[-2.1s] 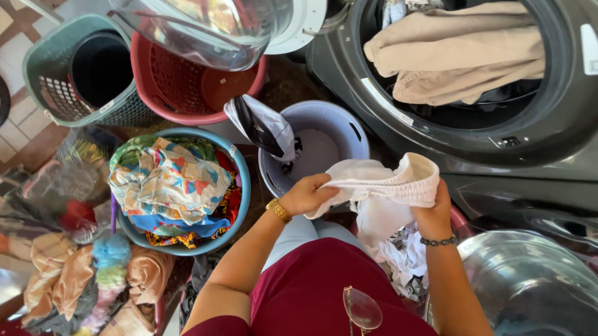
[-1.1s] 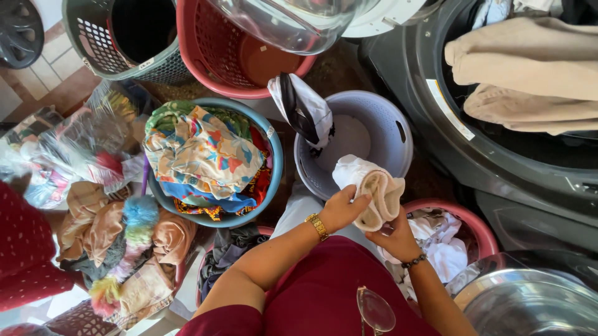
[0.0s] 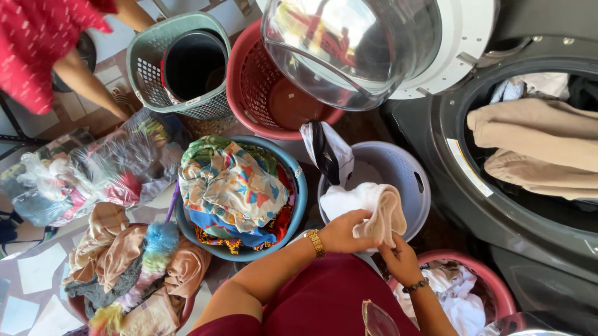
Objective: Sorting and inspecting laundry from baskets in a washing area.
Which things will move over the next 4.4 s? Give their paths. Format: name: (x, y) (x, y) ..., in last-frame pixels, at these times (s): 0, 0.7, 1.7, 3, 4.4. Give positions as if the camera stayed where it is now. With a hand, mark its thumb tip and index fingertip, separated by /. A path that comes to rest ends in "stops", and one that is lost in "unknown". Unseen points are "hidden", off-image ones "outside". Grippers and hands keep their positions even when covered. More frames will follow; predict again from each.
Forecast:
white shorts with green and red stripes: (369, 210) (373, 207) (386, 193) (536, 153) (560, 158)
left hand: (375, 244)/(372, 216) (370, 246)/(372, 199) (387, 239)/(393, 193) (394, 235)/(394, 224) (354, 242)/(350, 234)
right hand: (382, 244)/(381, 234) (383, 240)/(382, 226) (400, 227)/(399, 215) outside outside

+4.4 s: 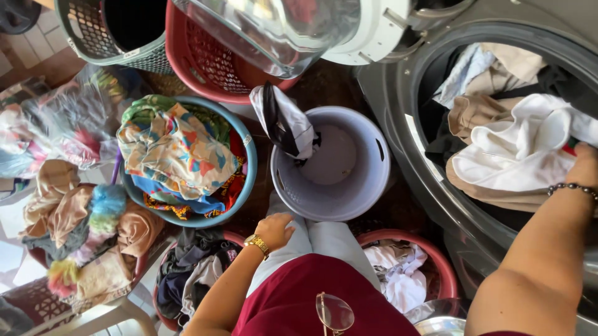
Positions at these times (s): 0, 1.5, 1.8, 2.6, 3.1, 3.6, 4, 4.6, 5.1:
white shorts with green and red stripes: (523, 147) (498, 169) stops
red, white and black patterned garment: (284, 121) (284, 121) (293, 126) (324, 195) (320, 242) (309, 250) (322, 244) (342, 249) (321, 244)
left hand: (293, 229)/(291, 219) (278, 148)/(277, 147) (287, 141)/(283, 139) (328, 236)/(324, 243) (306, 260)/(307, 239) (307, 239)/(305, 210) (302, 218)/(299, 206) (318, 243)/(322, 226) (304, 214)/(330, 225)
right hand: (579, 141)/(579, 138) (329, 297)/(335, 289) (333, 299)/(339, 291) (331, 250)/(349, 235) (332, 277)/(337, 264) (334, 272)/(333, 271) (327, 275)/(348, 249) (336, 263)/(343, 255) (325, 270)/(346, 241)

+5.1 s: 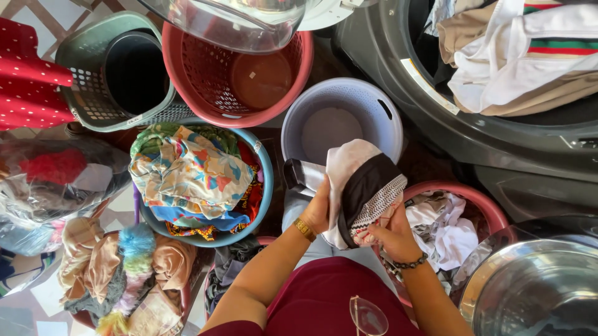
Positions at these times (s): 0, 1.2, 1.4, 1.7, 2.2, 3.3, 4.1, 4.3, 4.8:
red, white and black patterned garment: (361, 194) (370, 206) (360, 209) (361, 169) (359, 177) (384, 198) (354, 196) (355, 191) (365, 187)
left hand: (330, 176)/(359, 180) (338, 184)/(351, 186) (313, 169)/(324, 167) (274, 140)/(290, 136) (389, 185)/(408, 192) (360, 221)/(368, 199) (354, 231)/(363, 200) (347, 230)/(355, 195) (345, 215)/(350, 186)
right hand: (372, 225)/(383, 188) (408, 207)/(394, 195) (411, 207)/(402, 197) (462, 199)/(458, 192) (390, 211)/(396, 193) (421, 222)/(414, 210) (367, 222)/(370, 205) (374, 217)/(378, 200) (386, 215)/(394, 197)

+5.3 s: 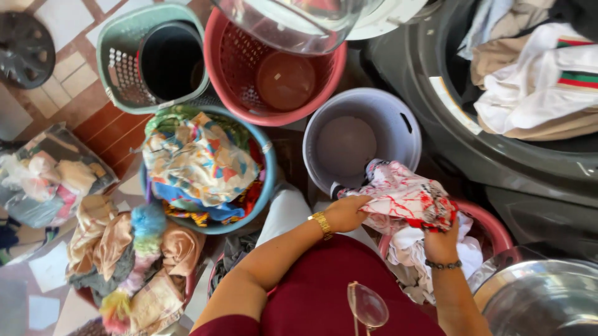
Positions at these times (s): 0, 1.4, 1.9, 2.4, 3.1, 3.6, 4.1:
red, white and black patterned garment: (402, 198) (430, 175) (411, 203) (400, 174) (406, 184) (398, 193) (384, 186)
left hand: (366, 213)/(372, 199) (343, 79)/(350, 71) (393, 178)/(406, 174) (405, 145)/(414, 148) (376, 133)/(368, 139) (379, 203)/(389, 186) (354, 122)/(362, 114)
right hand: (425, 208)/(431, 196) (539, 245)/(550, 238) (432, 205)/(447, 192) (408, 208)/(406, 199) (453, 225)/(456, 211) (403, 215)/(402, 204) (423, 238)/(424, 230)

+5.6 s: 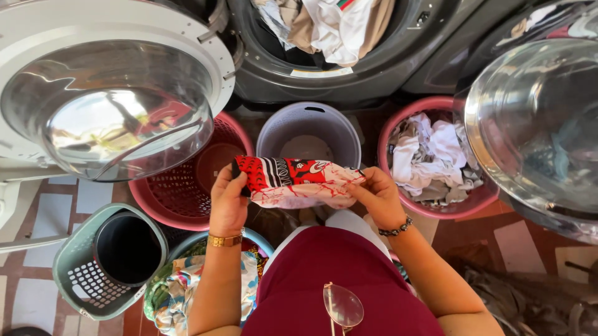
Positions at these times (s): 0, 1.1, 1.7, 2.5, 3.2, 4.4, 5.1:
red, white and black patterned garment: (299, 183) (336, 179) (318, 161) (317, 153) (314, 171) (322, 169) (293, 189)
left hand: (244, 173)/(244, 163) (314, 183)/(318, 173) (257, 157)/(261, 149) (251, 139)/(249, 133) (308, 175)/(300, 156) (289, 147)/(280, 150) (330, 167)/(328, 165)
right hand: (352, 188)/(356, 181) (362, 163)/(356, 145) (386, 145)/(394, 141) (401, 121)/(408, 118) (336, 159)/(326, 144) (366, 154)/(361, 134) (332, 181)/(326, 170)

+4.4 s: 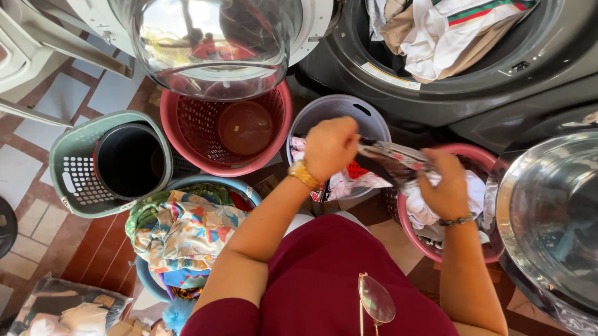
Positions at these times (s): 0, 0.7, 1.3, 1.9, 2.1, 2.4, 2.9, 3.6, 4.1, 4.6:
red, white and black patterned garment: (374, 170) (333, 176) (340, 162) (390, 162) (428, 166) (421, 175) (406, 174) (384, 175) (370, 170) (357, 155)
left hand: (357, 136)/(348, 135) (387, 172)/(389, 170) (397, 188)/(403, 183) (420, 195)/(422, 189) (422, 185)/(425, 160) (407, 190)/(407, 183) (409, 176)/(415, 169) (426, 195)/(432, 183) (375, 206)/(373, 196) (306, 173)/(304, 177)
right hand: (419, 174)/(424, 154) (368, 184)/(365, 171) (393, 175)/(391, 167) (437, 175)/(445, 164) (445, 172)/(451, 161) (456, 177)/(460, 160) (449, 177)/(439, 154) (388, 199)/(383, 192) (398, 181)/(392, 166) (385, 173)/(380, 165)

